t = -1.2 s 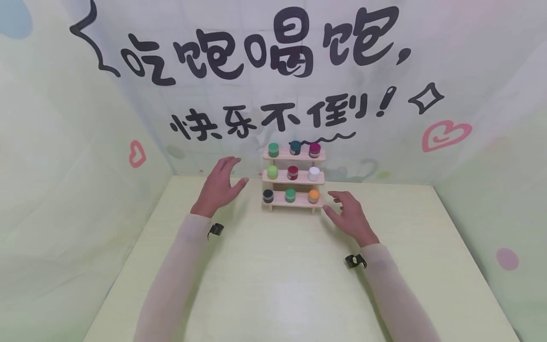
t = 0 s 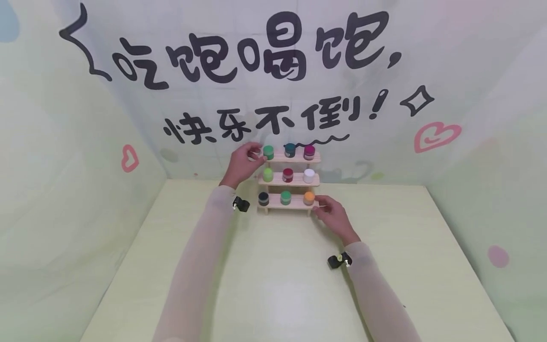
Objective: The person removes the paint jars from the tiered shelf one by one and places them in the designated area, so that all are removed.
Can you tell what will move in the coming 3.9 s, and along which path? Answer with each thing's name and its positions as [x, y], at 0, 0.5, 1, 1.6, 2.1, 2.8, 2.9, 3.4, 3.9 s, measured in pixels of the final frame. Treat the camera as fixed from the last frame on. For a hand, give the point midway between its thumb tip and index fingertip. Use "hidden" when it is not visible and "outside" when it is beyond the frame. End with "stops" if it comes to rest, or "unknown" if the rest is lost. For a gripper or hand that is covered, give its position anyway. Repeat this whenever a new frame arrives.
green paint jar: [268, 152] [268, 151] [265, 152] [257, 164] [245, 174] [232, 193] [230, 195] [230, 204] [231, 206]
left hand: [265, 151] [269, 150] [267, 151] [259, 163] [247, 172] [233, 192] [231, 194] [231, 203] [231, 205]

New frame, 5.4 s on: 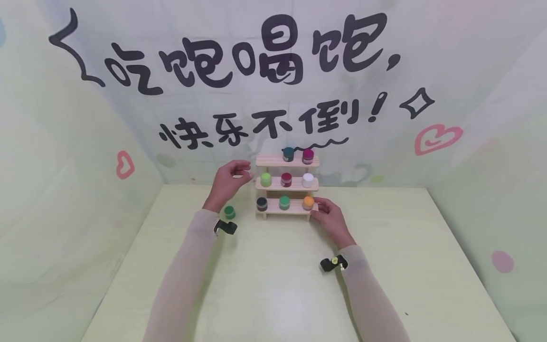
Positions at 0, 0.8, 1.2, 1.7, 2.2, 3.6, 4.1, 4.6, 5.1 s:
dark teal paint jar: [288, 154] [288, 154] [288, 154] [288, 155] [286, 155] [245, 186] [225, 197] [215, 204] [211, 209]
left hand: [251, 169] [273, 156] [280, 152] [290, 153] [290, 154] [248, 184] [228, 195] [217, 202] [212, 208]

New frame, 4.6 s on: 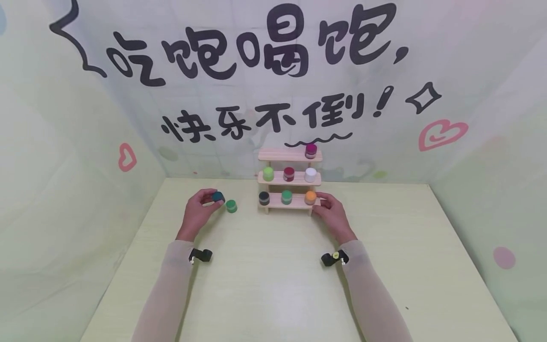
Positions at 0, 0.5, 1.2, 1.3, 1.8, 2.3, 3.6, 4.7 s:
left hand: [219, 196] [214, 202] [214, 206] [214, 206] [214, 202] [222, 180] [285, 149] [315, 149]

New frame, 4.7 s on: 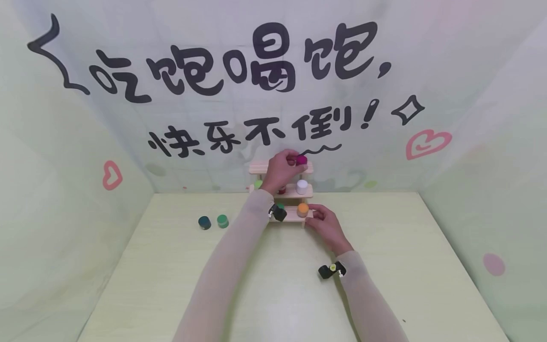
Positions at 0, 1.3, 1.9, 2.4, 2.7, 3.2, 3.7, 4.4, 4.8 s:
magenta paint jar: [301, 162] [283, 178] [257, 188] [236, 197] [228, 203] [214, 204] [198, 207] [185, 217] [184, 222]
left hand: [305, 160] [288, 177] [259, 188] [239, 197] [231, 202] [216, 202] [198, 205] [185, 218] [184, 221]

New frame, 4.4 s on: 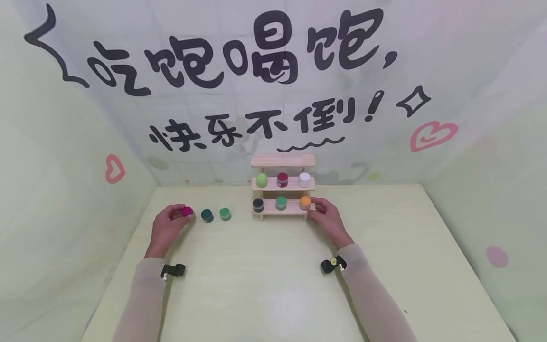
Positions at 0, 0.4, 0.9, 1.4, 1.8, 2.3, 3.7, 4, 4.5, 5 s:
left hand: [188, 212] [187, 215] [188, 215] [181, 207] [188, 199] [201, 194] [249, 180] [257, 178] [264, 177] [255, 180]

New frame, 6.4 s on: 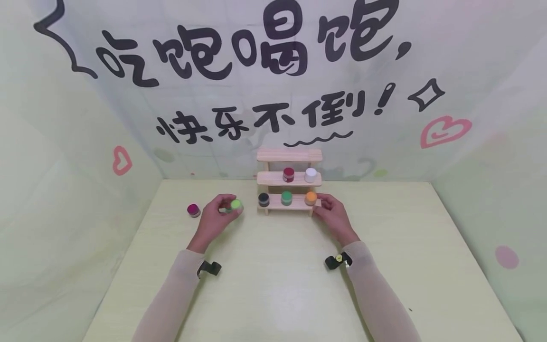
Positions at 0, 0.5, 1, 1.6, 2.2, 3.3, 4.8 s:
lime green paint jar: [236, 206] [226, 219] [226, 223] [228, 225] [229, 227] [229, 227] hidden
left hand: [238, 205] [228, 218] [227, 223] [228, 224] [228, 214] [250, 191] [291, 172]

